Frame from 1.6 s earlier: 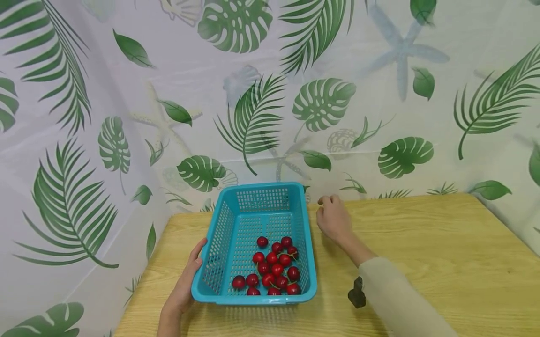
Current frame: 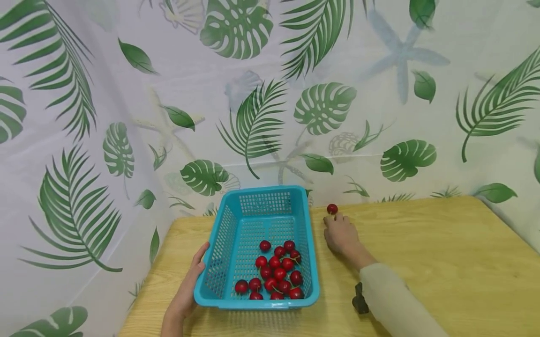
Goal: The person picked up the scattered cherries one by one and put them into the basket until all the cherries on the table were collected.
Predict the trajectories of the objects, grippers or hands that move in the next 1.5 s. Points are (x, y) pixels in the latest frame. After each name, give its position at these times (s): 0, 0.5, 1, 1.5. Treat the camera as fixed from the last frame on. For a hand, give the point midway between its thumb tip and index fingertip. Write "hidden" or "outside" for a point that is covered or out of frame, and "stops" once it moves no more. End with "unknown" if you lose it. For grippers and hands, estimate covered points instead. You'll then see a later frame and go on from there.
dark red cherry: (332, 209) (331, 212) (321, 210) (288, 214)
right hand: (330, 220) (334, 223) (331, 214) (304, 216)

